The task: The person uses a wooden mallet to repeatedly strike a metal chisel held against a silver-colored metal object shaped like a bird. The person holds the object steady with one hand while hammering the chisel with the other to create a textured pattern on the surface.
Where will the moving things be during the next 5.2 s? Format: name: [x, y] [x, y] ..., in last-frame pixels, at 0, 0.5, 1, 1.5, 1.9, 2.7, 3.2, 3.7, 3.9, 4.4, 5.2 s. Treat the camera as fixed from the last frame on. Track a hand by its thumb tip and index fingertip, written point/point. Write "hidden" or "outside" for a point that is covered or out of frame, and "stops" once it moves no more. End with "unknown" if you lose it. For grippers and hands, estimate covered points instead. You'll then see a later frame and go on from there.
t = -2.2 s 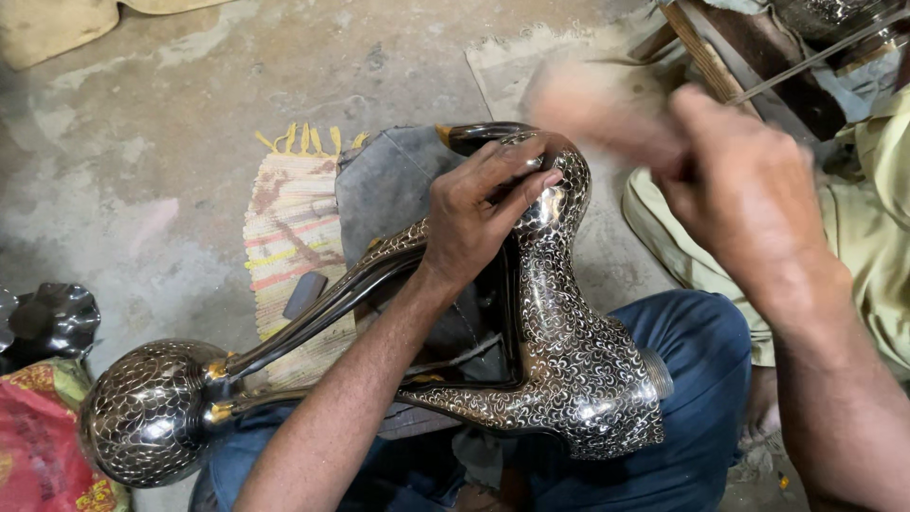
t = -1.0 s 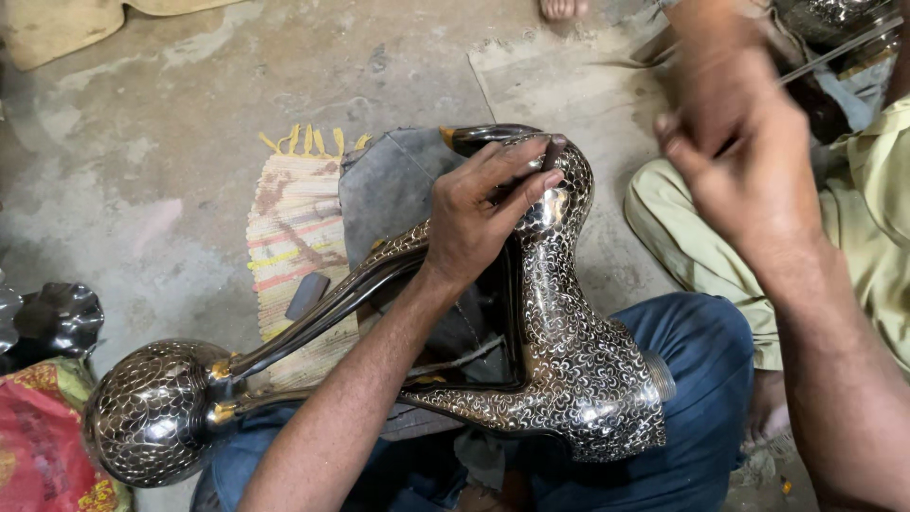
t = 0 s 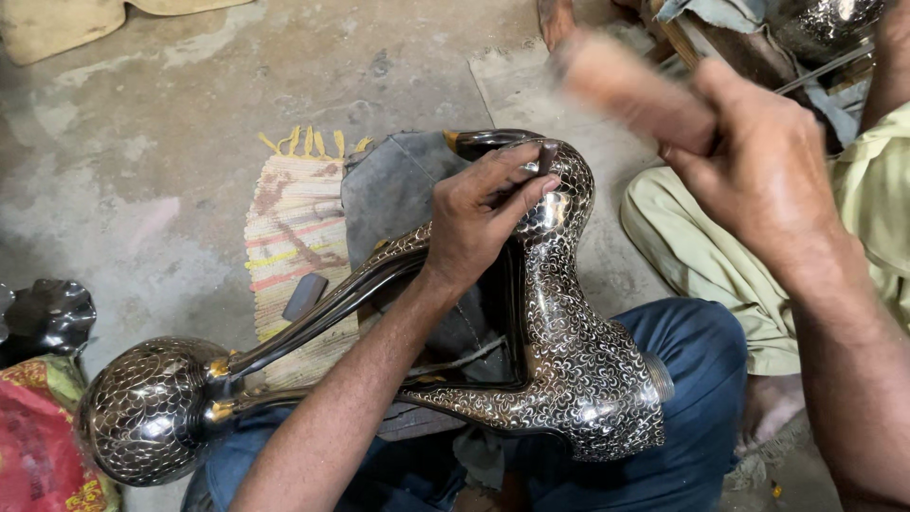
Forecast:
wooden mallet: [651, 100] [653, 76] [665, 75] [650, 87] [628, 139] [652, 99] [633, 151] [633, 148] [630, 153] [606, 131] [661, 69]
small metal chisel: [546, 158] [549, 158] [548, 159] [547, 159] [545, 171] [549, 166] hidden hidden hidden [538, 164] [527, 176]
left hand: [547, 187]/[535, 150] [549, 188]/[540, 153] [547, 188]/[537, 159] [546, 190]/[538, 154] [547, 190]/[539, 161] [546, 191]/[540, 160] [545, 191]/[540, 157] [547, 194]/[542, 163] [547, 194]/[540, 163] [541, 190]/[533, 159] [526, 204]/[516, 172]
right hand: [677, 153]/[690, 112] [675, 148]/[696, 108] [668, 149]/[689, 104] [675, 145]/[693, 111] [672, 161]/[687, 118] [662, 158]/[682, 115] [670, 166]/[690, 127] [670, 171]/[689, 130] [675, 172]/[691, 145] [641, 141]/[655, 107] [617, 125]/[622, 112]

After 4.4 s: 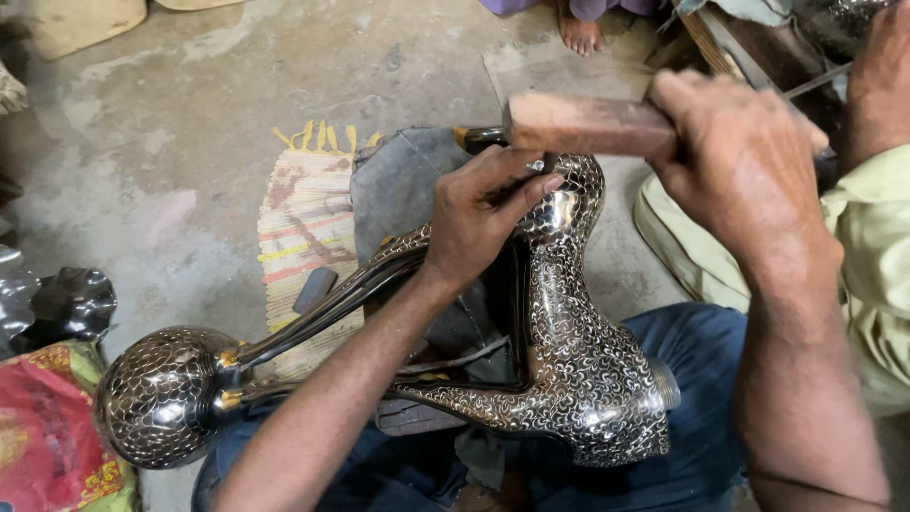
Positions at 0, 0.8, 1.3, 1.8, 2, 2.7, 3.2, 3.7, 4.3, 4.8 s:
wooden mallet: [619, 128] [677, 64] [627, 93] [582, 144] [581, 144] [580, 138] [608, 102] [566, 155] [583, 138] [635, 125]
small metal chisel: [547, 162] [536, 173] [539, 173] [535, 185] [535, 184] [535, 181] [538, 178] [528, 177] [516, 177] [539, 169]
left hand: [550, 188]/[543, 156] [535, 202]/[525, 169] [538, 199]/[528, 165] [537, 200]/[528, 164] [538, 200]/[530, 163] [538, 200]/[528, 169] [534, 204]/[527, 169] [533, 207]/[525, 175] [526, 200]/[512, 167] [539, 195]/[530, 166]
right hand: [655, 139]/[670, 105] [630, 122]/[636, 109] [616, 124]/[634, 109] [611, 138]/[624, 121] [601, 145]/[616, 105] [608, 140]/[617, 116] [600, 151]/[612, 124] [597, 160]/[615, 131] [614, 146]/[632, 141] [676, 152]/[692, 118]

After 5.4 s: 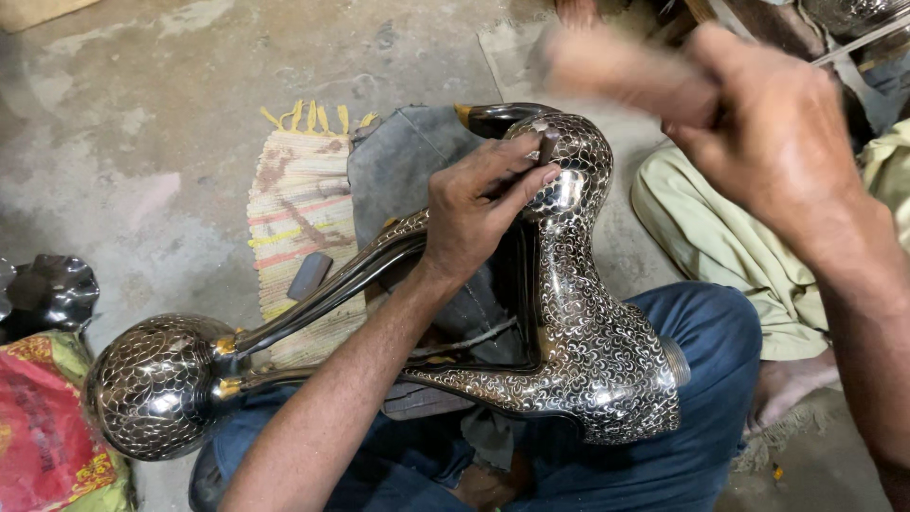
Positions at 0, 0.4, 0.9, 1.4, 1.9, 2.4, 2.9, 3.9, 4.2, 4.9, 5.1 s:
wooden mallet: [647, 78] [632, 115] [631, 118] [634, 113] [621, 102] [673, 57] [637, 86] [635, 117] [662, 51] [614, 103] [614, 113]
small metal chisel: [547, 146] [542, 159] [541, 160] [542, 155] [541, 147] [543, 145] [545, 149] [518, 160] stops
left hand: [547, 176]/[535, 141] [545, 176]/[536, 151] [547, 176]/[534, 147] [544, 176]/[535, 150] [543, 175]/[536, 145] [542, 173]/[535, 139] [542, 175]/[534, 144] [528, 180]/[517, 150] [529, 181]/[517, 151] [530, 179]/[518, 161] [530, 179]/[519, 159]
right hand: [686, 127]/[695, 80] [681, 123]/[688, 82] [673, 135]/[680, 87] [676, 131]/[684, 84] [696, 112]/[706, 82] [692, 104]/[709, 58] [668, 137]/[677, 91] [684, 135]/[689, 111] [659, 102]/[663, 46] [655, 115]/[662, 65] [662, 122]/[668, 71]

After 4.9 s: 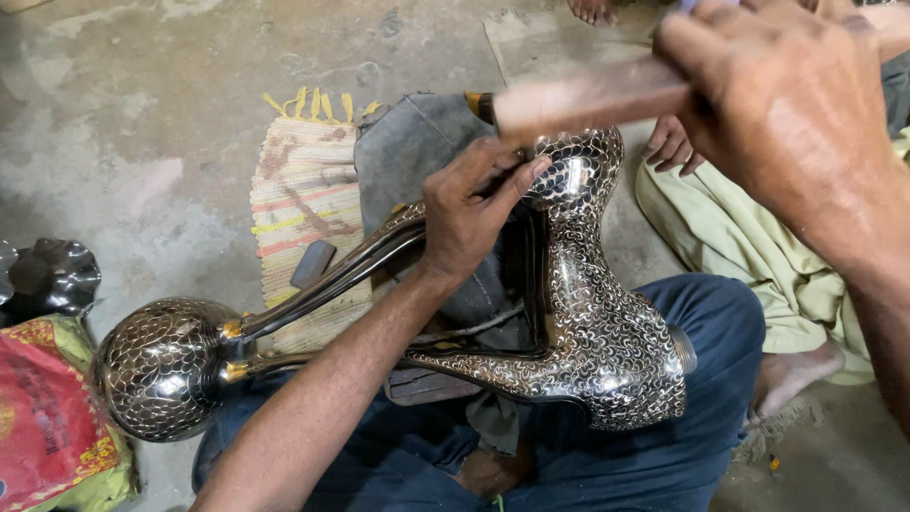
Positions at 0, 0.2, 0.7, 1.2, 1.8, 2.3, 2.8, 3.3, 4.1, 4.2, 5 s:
wooden mallet: [626, 91] [626, 102] [616, 92] [645, 57] [622, 116] [627, 98] [623, 99] [646, 130] [675, 105] [637, 139] [634, 141]
small metal chisel: [526, 152] [526, 152] [527, 152] [528, 150] [532, 149] [536, 149] [537, 153] [543, 154] [545, 151] hidden hidden
right hand: [667, 104]/[676, 53] [673, 111]/[682, 59] [667, 105]/[681, 56] [670, 107]/[681, 70] [670, 122]/[682, 73] [675, 133]/[684, 74] [690, 141]/[685, 90] [696, 164]/[703, 124] [679, 158]/[696, 117] [679, 159]/[694, 121] [677, 165]/[707, 116]

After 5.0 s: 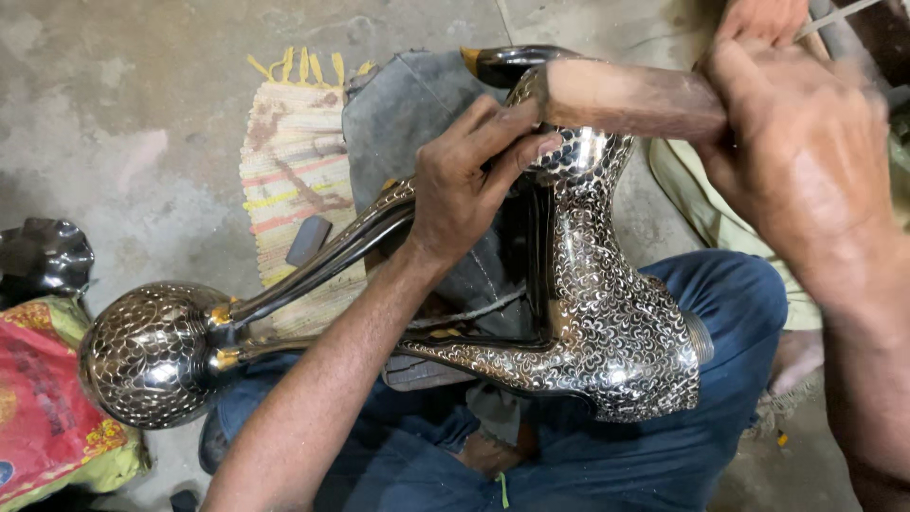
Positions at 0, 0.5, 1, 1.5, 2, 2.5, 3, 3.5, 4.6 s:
wooden mallet: [651, 102] [661, 100] [734, 64] [654, 116] [675, 84] [591, 122] [574, 58] [593, 60] [616, 120]
small metal chisel: hidden hidden [551, 118] [548, 121] [545, 123] [444, 201] [364, 264] [348, 238] [421, 320]
engraved metal animal figurine: [587, 273] [587, 273] [587, 273] [587, 273] [587, 273] [587, 273] [558, 254] [551, 259] [550, 282]
left hand: [546, 148]/[545, 101] [546, 150]/[545, 104] [546, 150]/[547, 103] [544, 149]/[546, 105] [534, 152]/[539, 104] [506, 157]/[514, 125] [373, 266]/[360, 245] [360, 240]/[352, 215] [423, 335]/[412, 308]
right hand: [700, 130]/[738, 72] [707, 133]/[733, 93] [708, 136]/[741, 100] [705, 146]/[732, 121] [683, 161]/[721, 125] [614, 142]/[630, 103] [544, 110]/[555, 55] [554, 89]/[537, 64] [580, 153]/[576, 135]

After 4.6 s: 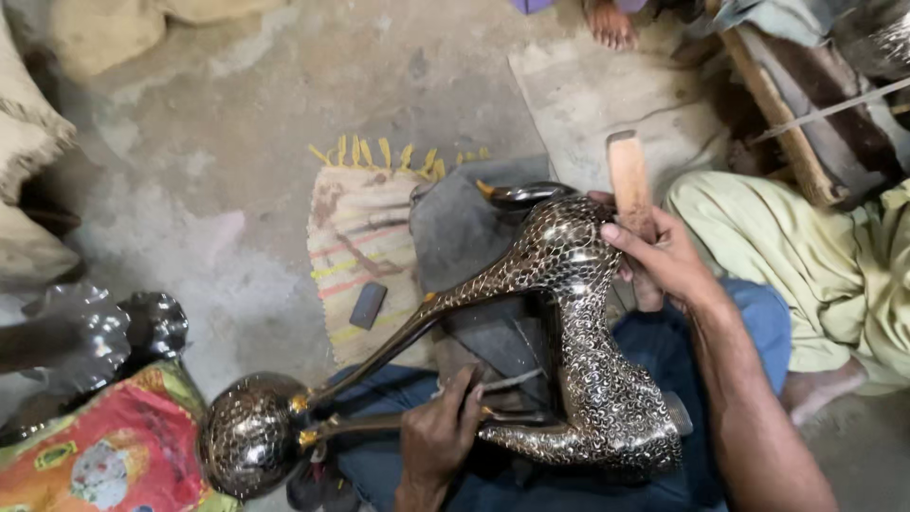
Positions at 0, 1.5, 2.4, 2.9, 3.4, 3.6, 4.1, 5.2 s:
wooden mallet: [633, 202] [589, 200] [654, 202] [671, 199] [645, 223] [666, 209] [673, 202] [650, 238]
small metal chisel: [473, 377] [579, 231] [586, 240] [587, 239] [584, 245] [584, 240] [586, 244] hidden
engraved metal animal figurine: [586, 348] [573, 358] [565, 360] stops
left hand: [476, 390]/[465, 367] [584, 257]/[579, 218] [586, 266]/[585, 227] [583, 266]/[581, 232] [580, 269]/[583, 229] [579, 267]/[580, 229] [581, 269]/[580, 237] [589, 264]/[586, 228]
right hand: [603, 232]/[598, 211] [580, 241]/[593, 213] [671, 218]/[692, 200] [675, 243]/[697, 226] [669, 247]/[698, 223] [670, 233]/[705, 221] [675, 251]/[692, 231] [676, 253]/[699, 231]

